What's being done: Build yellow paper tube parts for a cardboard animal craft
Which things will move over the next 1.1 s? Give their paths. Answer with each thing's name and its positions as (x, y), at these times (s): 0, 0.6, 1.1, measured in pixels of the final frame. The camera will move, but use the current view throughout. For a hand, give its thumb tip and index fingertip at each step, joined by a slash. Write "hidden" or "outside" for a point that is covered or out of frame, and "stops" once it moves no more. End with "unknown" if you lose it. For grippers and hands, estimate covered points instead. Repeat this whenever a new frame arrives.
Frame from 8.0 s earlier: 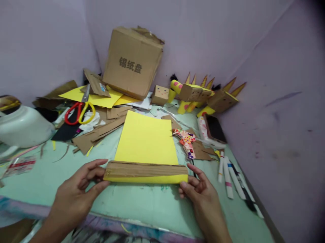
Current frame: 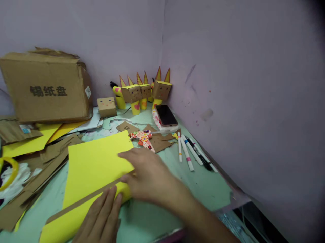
left hand: (111, 222)/(122, 199) (101, 213)/(108, 194) (99, 210)/(112, 190)
right hand: (121, 180)/(117, 160) (131, 202)/(128, 180) (132, 202)/(129, 170)

